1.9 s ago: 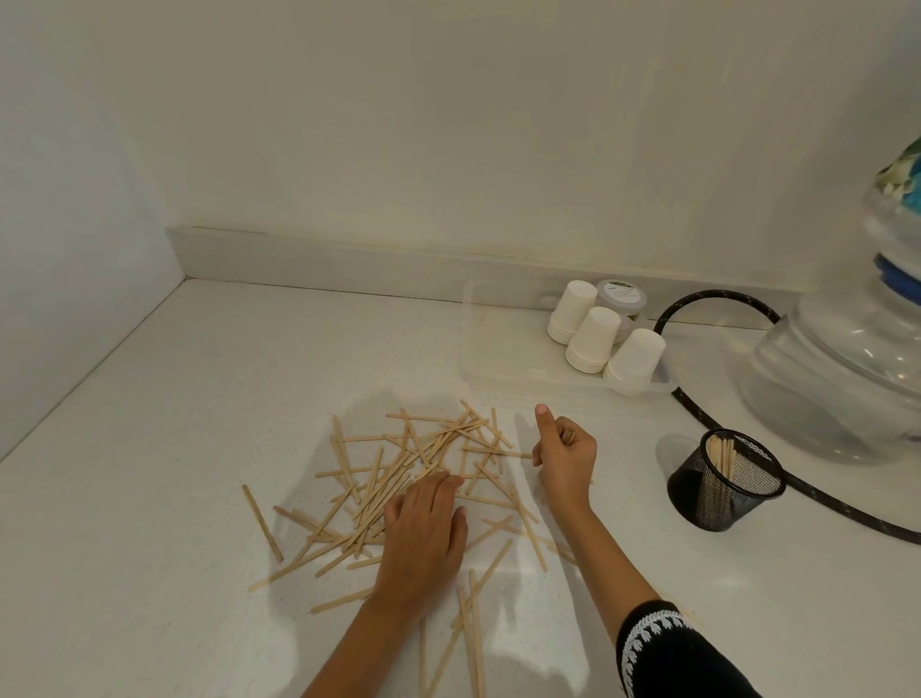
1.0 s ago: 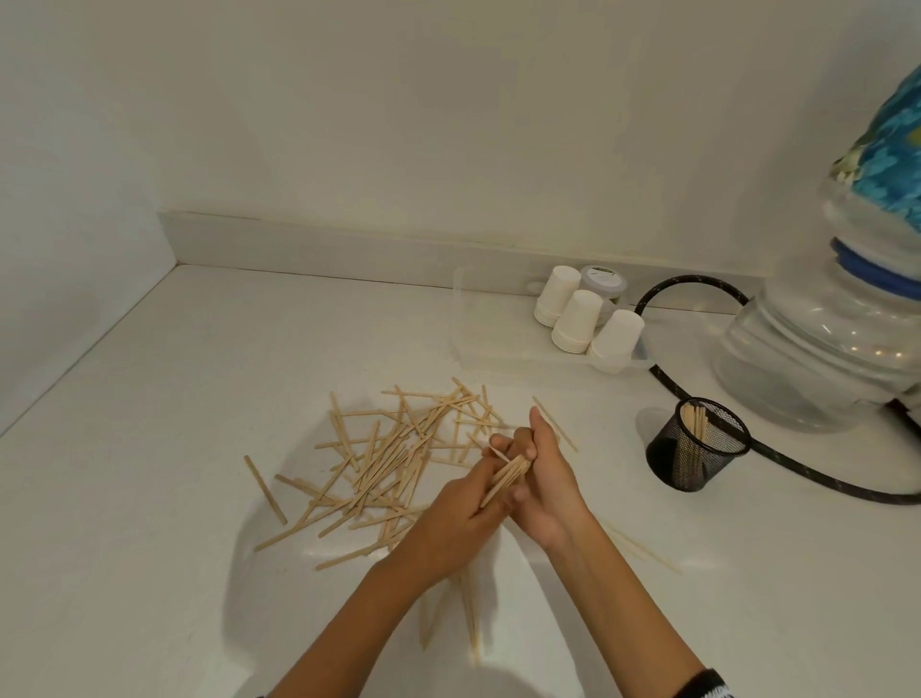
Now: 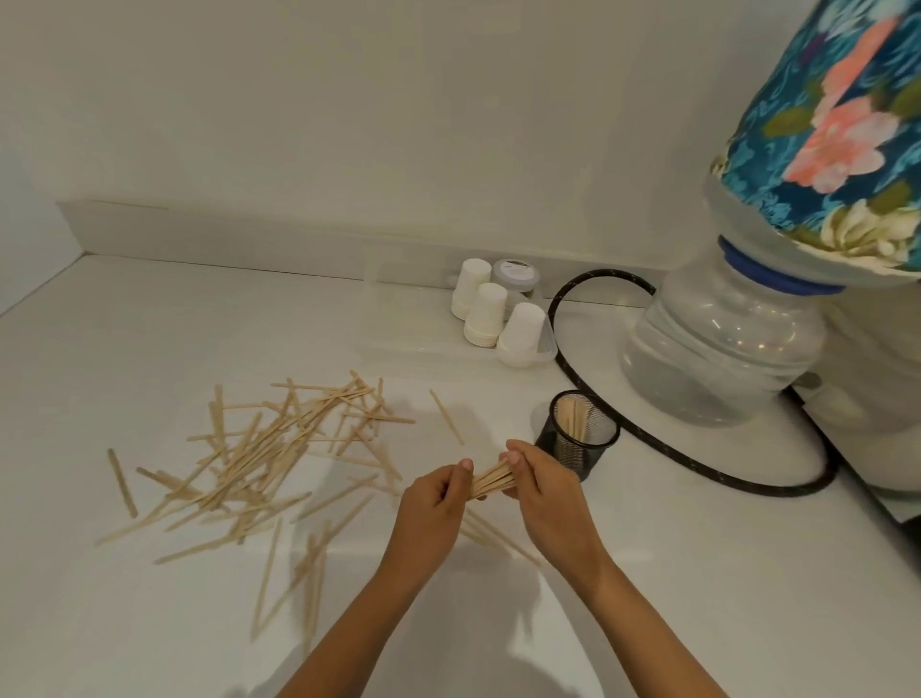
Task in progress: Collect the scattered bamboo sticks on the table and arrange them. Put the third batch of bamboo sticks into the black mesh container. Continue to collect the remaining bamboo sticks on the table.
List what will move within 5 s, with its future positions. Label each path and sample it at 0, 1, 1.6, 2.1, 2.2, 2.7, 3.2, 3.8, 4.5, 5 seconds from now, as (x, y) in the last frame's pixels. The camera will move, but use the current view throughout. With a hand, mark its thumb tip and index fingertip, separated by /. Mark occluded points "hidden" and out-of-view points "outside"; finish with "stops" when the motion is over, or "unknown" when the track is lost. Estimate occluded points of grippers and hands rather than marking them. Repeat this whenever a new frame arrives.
bundle of bamboo sticks: (492, 478) (612, 413) hidden hidden hidden hidden hidden hidden hidden hidden
bundle of bamboo sticks: hidden hidden hidden hidden hidden hidden (393, 519) (289, 518) (249, 502) (227, 524)
left hand: (467, 458)/(488, 500) (471, 500)/(445, 469) (468, 503)/(446, 471) (365, 519)/(371, 481) (332, 522)/(337, 487) (296, 520)/(303, 494) (275, 515)/(294, 498) (277, 490)/(306, 549) (250, 501)/(264, 523) (224, 494)/(246, 525)
right hand: (510, 450)/(497, 465) (622, 380)/(608, 379) (595, 366)/(578, 360) (483, 535)/(476, 507) (485, 542)/(472, 505) (481, 512)/(468, 501) (395, 516)/(394, 518) (287, 516)/(283, 508) (361, 491)/(381, 462) (379, 476)/(369, 461)

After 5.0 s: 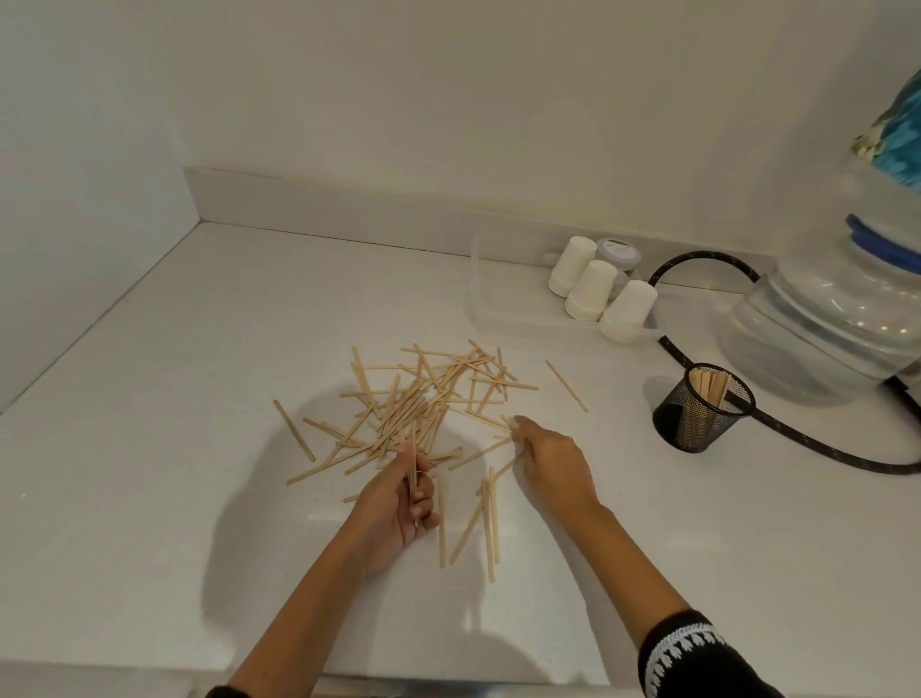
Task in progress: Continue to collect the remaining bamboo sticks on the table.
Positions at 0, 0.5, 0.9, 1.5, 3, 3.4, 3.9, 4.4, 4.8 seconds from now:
bundle of bamboo sticks: (413, 469) (413, 477) (412, 473) (417, 480) (447, 413) (428, 406) (404, 432) stops
left hand: (409, 443)/(429, 471) (408, 442)/(431, 469) (410, 445)/(431, 469) (416, 449)/(438, 468) (443, 351)/(464, 385) (430, 371)/(438, 400) (397, 398)/(417, 420) stops
right hand: (529, 435)/(514, 422) (513, 473)/(501, 464) (507, 449)/(509, 453) (525, 441)/(511, 442) (475, 454)/(443, 460) (459, 440)/(428, 443) (546, 391)/(575, 382) (460, 380)/(509, 358) (490, 391)/(482, 383)

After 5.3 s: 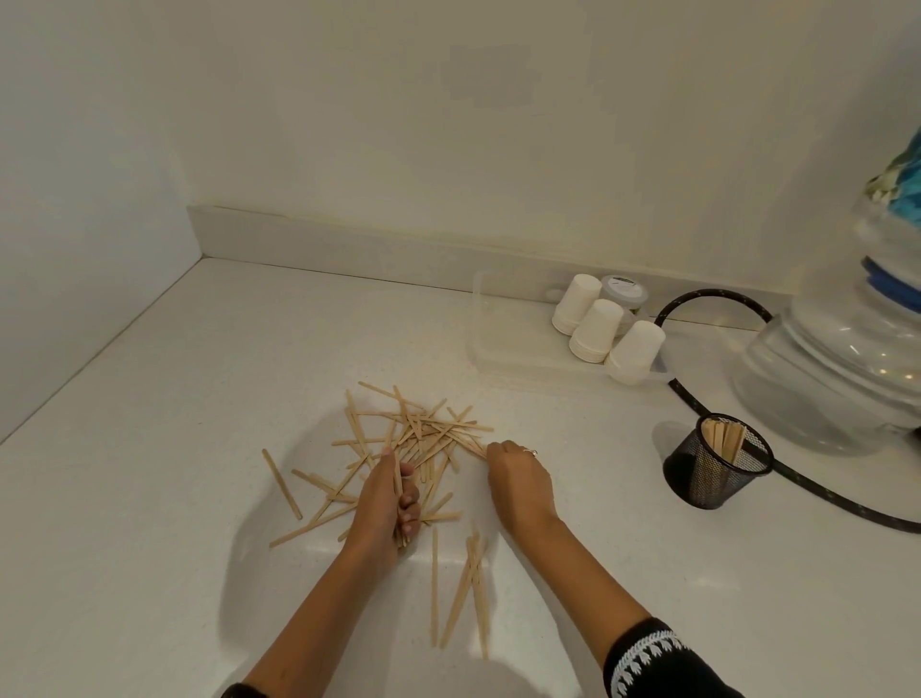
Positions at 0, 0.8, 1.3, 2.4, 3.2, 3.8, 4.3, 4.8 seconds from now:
bundle of bamboo sticks: (397, 489) (398, 490) (476, 495) (527, 473) (482, 486) (326, 538) (320, 548) (338, 546)
left hand: (390, 450)/(411, 475) (398, 456)/(413, 477) (463, 442)/(504, 467) (549, 428)/(545, 437) (472, 430)/(487, 470) (352, 471)/(350, 494) (345, 486)/(351, 510) (361, 482)/(375, 511)
right hand: (518, 474)/(494, 465) (515, 496)/(534, 500) (489, 491)/(490, 504) (536, 492)/(509, 482) (545, 518)/(522, 524) (422, 583)/(454, 588) (468, 571)/(463, 559) (436, 557)/(439, 570)

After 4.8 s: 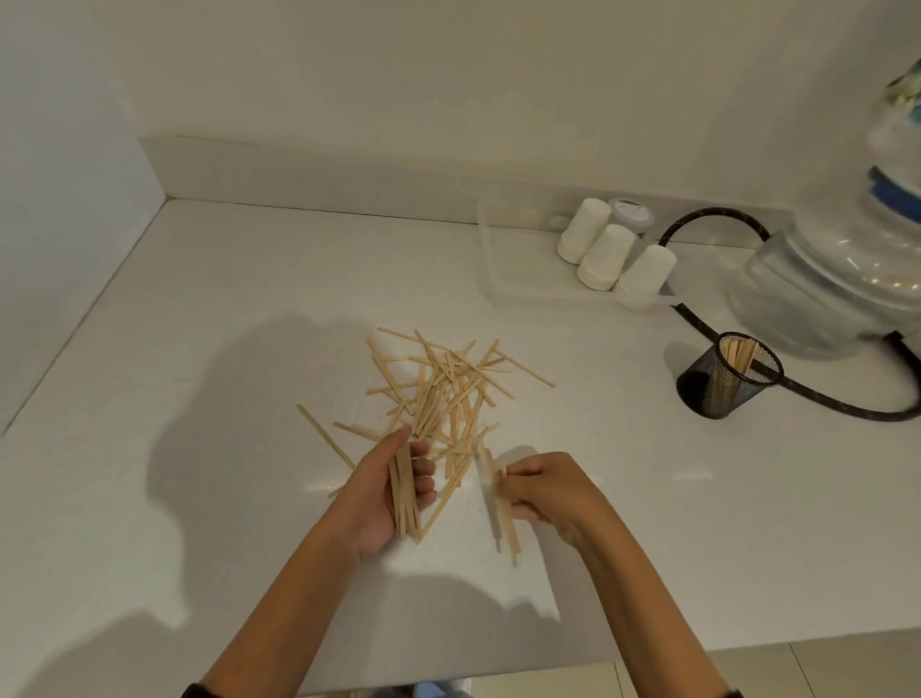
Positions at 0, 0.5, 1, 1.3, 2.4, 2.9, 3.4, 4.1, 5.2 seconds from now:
bundle of bamboo sticks: (403, 489) (447, 466) (416, 460) (417, 463) (413, 468) (413, 469) (443, 451) (453, 428) (429, 454)
left hand: (416, 428)/(432, 453) (439, 408)/(473, 434) (420, 407)/(436, 424) (417, 406)/(439, 423) (416, 409)/(434, 430) (416, 410)/(434, 430) (424, 391)/(460, 414) (428, 372)/(455, 393) (431, 382)/(436, 444)
right hand: (496, 488)/(501, 499) (473, 412)/(478, 432) (459, 373)/(503, 347) (427, 434)/(447, 373) (475, 453)/(466, 436) (519, 440)/(513, 442) (519, 446)/(518, 443) (465, 449)/(458, 444) (453, 462)/(432, 454)

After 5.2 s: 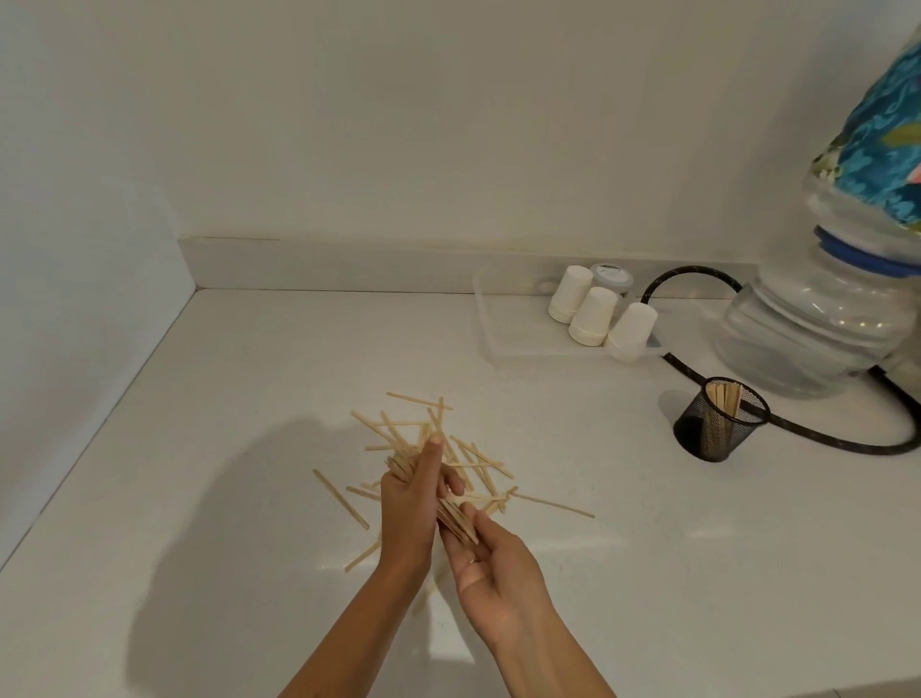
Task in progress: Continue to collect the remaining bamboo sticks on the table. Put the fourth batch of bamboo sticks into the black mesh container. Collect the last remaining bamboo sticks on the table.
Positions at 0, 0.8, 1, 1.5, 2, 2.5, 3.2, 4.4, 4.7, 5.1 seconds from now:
bundle of bamboo sticks: (439, 507) (625, 444) (736, 375) (749, 399) hidden hidden hidden hidden hidden hidden
bundle of bamboo sticks: hidden hidden hidden hidden hidden hidden hidden (438, 470) (456, 483) (441, 500)
left hand: (437, 438)/(445, 496) (634, 417)/(647, 437) (689, 439)/(655, 424) (645, 460)/(620, 436) (642, 463)/(625, 437) (532, 478)/(535, 458) (352, 499)/(346, 469) (343, 476)/(354, 465) (321, 461)/(334, 452) (418, 448)/(436, 440)
right hand: (462, 514)/(442, 507) (664, 455)/(658, 444) (777, 376)/(774, 364) (750, 380)/(732, 379) (760, 355)/(745, 349) (624, 467)/(624, 465) (449, 536)/(431, 482) (448, 480)/(442, 475) (444, 472)/(446, 466) (431, 477)/(423, 470)

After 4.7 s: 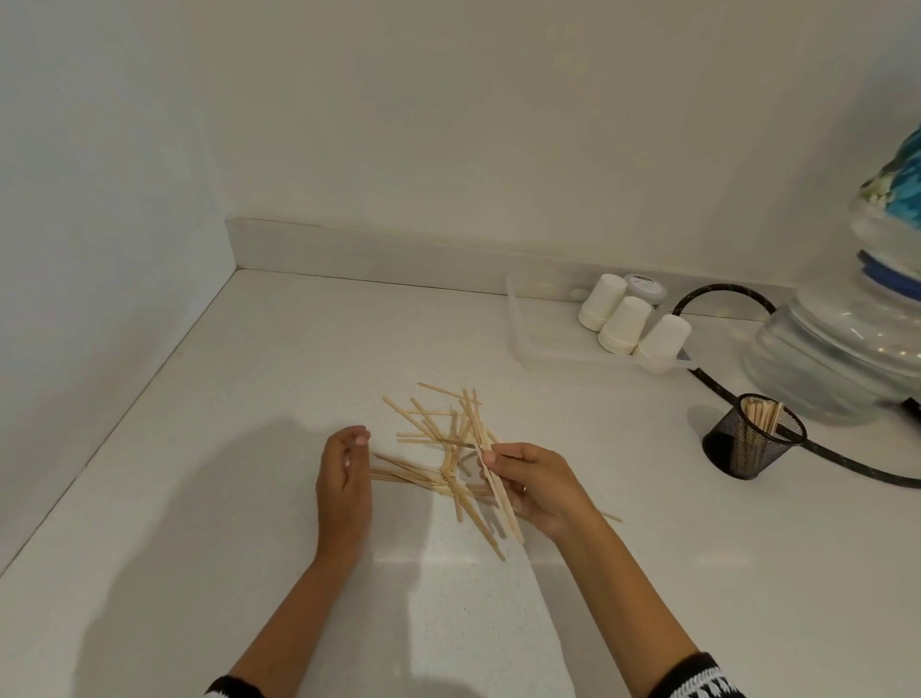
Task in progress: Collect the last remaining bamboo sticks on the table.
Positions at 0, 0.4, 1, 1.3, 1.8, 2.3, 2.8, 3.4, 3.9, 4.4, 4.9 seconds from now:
bundle of bamboo sticks: (492, 472) (481, 486) (497, 501) (478, 480) (451, 458) (460, 443) (473, 430) (662, 402) (816, 405) (772, 423) hidden
left hand: (361, 439)/(374, 432) (461, 433)/(478, 427) (470, 454)/(486, 462) (475, 451)/(513, 467) (441, 424)/(459, 436) (467, 414)/(484, 418) (473, 402)/(496, 423) (613, 420)/(605, 416) (625, 443)/(602, 415) (623, 444)/(601, 417) (605, 444)/(601, 421)
right hand: (482, 460)/(482, 455) (473, 462)/(465, 455) (485, 471)/(487, 465) (482, 465)/(478, 470) (501, 466)/(492, 461) (485, 467)/(451, 462) (492, 461)/(476, 452) (685, 410)/(687, 401) (851, 383)/(832, 381) (774, 406)/(749, 403) (735, 416)/(723, 407)

